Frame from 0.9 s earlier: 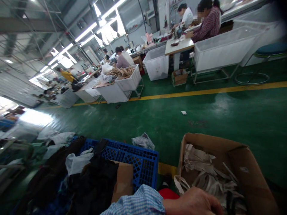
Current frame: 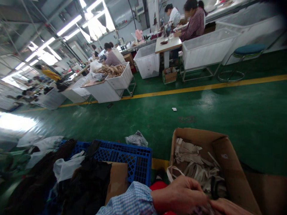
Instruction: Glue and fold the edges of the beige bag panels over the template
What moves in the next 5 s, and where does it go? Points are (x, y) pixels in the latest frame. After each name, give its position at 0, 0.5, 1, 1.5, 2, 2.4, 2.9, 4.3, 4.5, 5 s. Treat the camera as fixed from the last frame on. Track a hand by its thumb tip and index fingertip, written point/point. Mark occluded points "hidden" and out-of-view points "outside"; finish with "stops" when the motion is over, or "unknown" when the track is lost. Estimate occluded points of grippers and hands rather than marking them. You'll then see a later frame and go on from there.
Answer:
knotted beige fabric strip: (197, 208) (214, 193) (211, 185) (211, 187) (216, 184) (215, 185) (211, 191) (222, 189) (225, 187) (217, 184)
white label with handwriting: hidden (201, 203) (201, 207) (201, 212) (209, 201) (212, 198) (206, 204) (206, 213) (210, 209) hidden
left hand: (204, 202)/(199, 202) (214, 187)/(205, 189) (210, 185)/(202, 192) (211, 186)/(201, 189) (224, 186)/(207, 191) (220, 183)/(205, 190) (210, 193)/(204, 196) (220, 198)/(215, 198) (223, 194)/(215, 194) (217, 192)/(210, 191)

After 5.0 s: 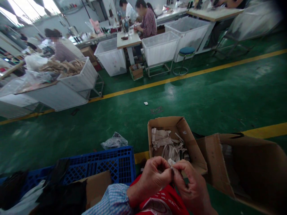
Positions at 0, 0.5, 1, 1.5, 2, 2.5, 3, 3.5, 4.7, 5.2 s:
knotted beige fabric strip: (172, 164) (172, 165) (169, 168) (168, 169) (169, 168) (169, 169) (177, 167) (179, 165) outside outside
white label with handwriting: hidden hidden hidden hidden (162, 187) (163, 185) (168, 180) (170, 178) outside outside
left hand: (172, 172)/(168, 172) (173, 171)/(170, 175) (168, 173)/(165, 178) (168, 172)/(163, 176) (169, 171)/(163, 175) (172, 170)/(163, 174) (173, 170)/(167, 173) (176, 167)/(168, 172) unknown
right hand: (176, 168)/(173, 171) (175, 164)/(173, 168) (172, 170)/(168, 169) (172, 169)/(171, 175) (172, 168)/(167, 169) (173, 169)/(172, 174) (182, 168)/(179, 160) (196, 156)/(189, 153) outside outside

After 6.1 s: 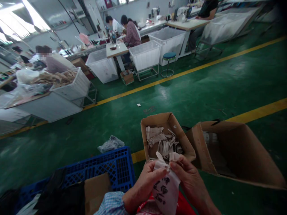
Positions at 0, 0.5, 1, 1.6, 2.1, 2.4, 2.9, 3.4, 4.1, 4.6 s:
knotted beige fabric strip: (163, 161) (168, 155) (162, 158) (155, 161) (158, 162) (159, 165) (161, 165) (163, 164) (160, 169) (163, 176)
white label with handwriting: (166, 191) (175, 185) (175, 184) (181, 153) (169, 170) (173, 177) hidden hidden hidden hidden
right hand: (171, 162)/(173, 165) (175, 161)/(177, 161) (177, 157)/(180, 156) (193, 156)/(194, 155) (174, 171)/(172, 172) (169, 170)/(167, 171) (163, 169)/(163, 173) (163, 168)/(164, 172) (163, 175)/(162, 177) (163, 174)/(166, 183)

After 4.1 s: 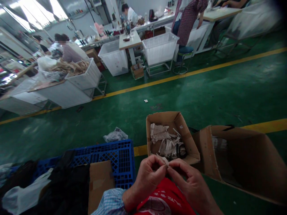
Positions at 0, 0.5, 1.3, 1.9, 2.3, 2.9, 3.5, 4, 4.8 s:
knotted beige fabric strip: (166, 163) (169, 170) (169, 165) (168, 164) (167, 162) (166, 163) (168, 168) (167, 166) (163, 161)
left hand: (171, 166)/(163, 169) (171, 169)/(163, 171) (167, 166)/(170, 170) (169, 166)/(164, 167) (171, 163)/(162, 165) (169, 165)/(162, 165) (167, 173)/(162, 173) (169, 169)/(162, 169) (166, 160)/(163, 163)
right hand: (169, 169)/(167, 171) (169, 168)/(171, 177) (175, 165)/(172, 170) (170, 164)/(172, 171) (168, 161)/(166, 167) (171, 163)/(169, 168) (172, 167)/(170, 175) (171, 165)/(169, 171) (165, 164)/(162, 161)

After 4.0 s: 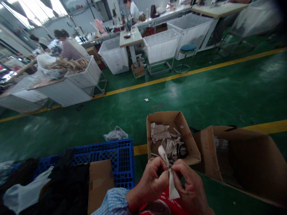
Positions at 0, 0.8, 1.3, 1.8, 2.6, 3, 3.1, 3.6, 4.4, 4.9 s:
knotted beige fabric strip: (170, 170) (165, 164) (170, 160) (166, 160) (167, 160) (168, 158) (168, 158) (167, 165) (169, 171) (166, 173)
left hand: (171, 175)/(164, 173) (168, 164)/(165, 167) (167, 160)/(166, 166) (171, 162)/(165, 164) (170, 165)/(168, 167) (169, 165)/(168, 164) (169, 165)/(169, 165) (165, 167)/(163, 167) (164, 171)/(164, 170) (166, 172)/(166, 171)
right hand: (174, 169)/(172, 176) (167, 169)/(164, 165) (173, 157)/(169, 160) unknown

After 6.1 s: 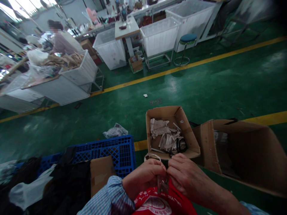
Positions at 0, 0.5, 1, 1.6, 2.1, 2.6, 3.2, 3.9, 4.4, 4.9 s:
knotted beige fabric strip: (164, 176) (168, 162) (166, 164) (168, 162) (166, 164) (163, 165) (168, 162) (166, 164) (164, 163) (166, 159)
left hand: (168, 175)/(165, 173) (172, 162)/(166, 164) (168, 166)/(165, 166) (170, 162)/(164, 165) (171, 163)/(163, 165) (168, 163)/(162, 166) (169, 160)/(163, 164) (167, 164)/(162, 166) (166, 160)/(159, 161) (165, 156)/(162, 162)
right hand: (170, 172)/(168, 179) (173, 159)/(173, 167) (172, 164)/(169, 168) (172, 161)/(173, 168) (171, 164)/(166, 165) (173, 163)/(168, 162) (173, 159)/(171, 162) (171, 163)/(170, 167) (169, 164)/(165, 166) (175, 150)/(175, 152)

